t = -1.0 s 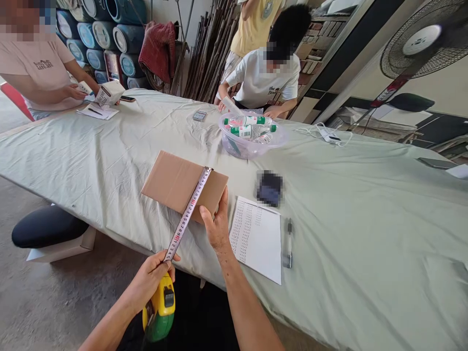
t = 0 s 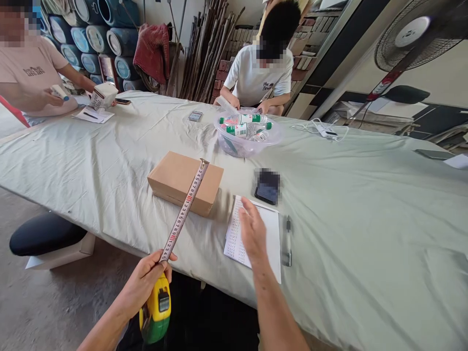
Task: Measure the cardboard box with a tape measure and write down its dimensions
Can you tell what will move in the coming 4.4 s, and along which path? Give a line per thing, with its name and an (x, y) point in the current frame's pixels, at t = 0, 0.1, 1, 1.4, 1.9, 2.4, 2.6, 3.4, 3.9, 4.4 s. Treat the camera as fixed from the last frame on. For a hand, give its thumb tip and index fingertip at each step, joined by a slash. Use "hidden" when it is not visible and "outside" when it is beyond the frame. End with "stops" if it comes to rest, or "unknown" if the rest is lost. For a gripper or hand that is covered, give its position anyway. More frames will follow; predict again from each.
yellow and green tape measure: (157, 309) (159, 309) (220, 245) stops
clear pen with black grip: (288, 241) (289, 242) (296, 252) (355, 258) (310, 240) (313, 239) (296, 239) (291, 237) stops
left hand: (170, 259)/(174, 262) (174, 259)/(178, 262) (240, 229)/(247, 228) (236, 228)/(237, 225) (237, 227)/(238, 225) (238, 228)/(242, 226) (237, 228)/(240, 226) stops
right hand: (242, 208)/(242, 197) (270, 214)/(265, 204) (309, 240)/(291, 233) (335, 245)/(331, 242) (272, 223)/(276, 224) (278, 222)/(277, 221) (267, 224)/(266, 226) (264, 226)/(263, 228) stops

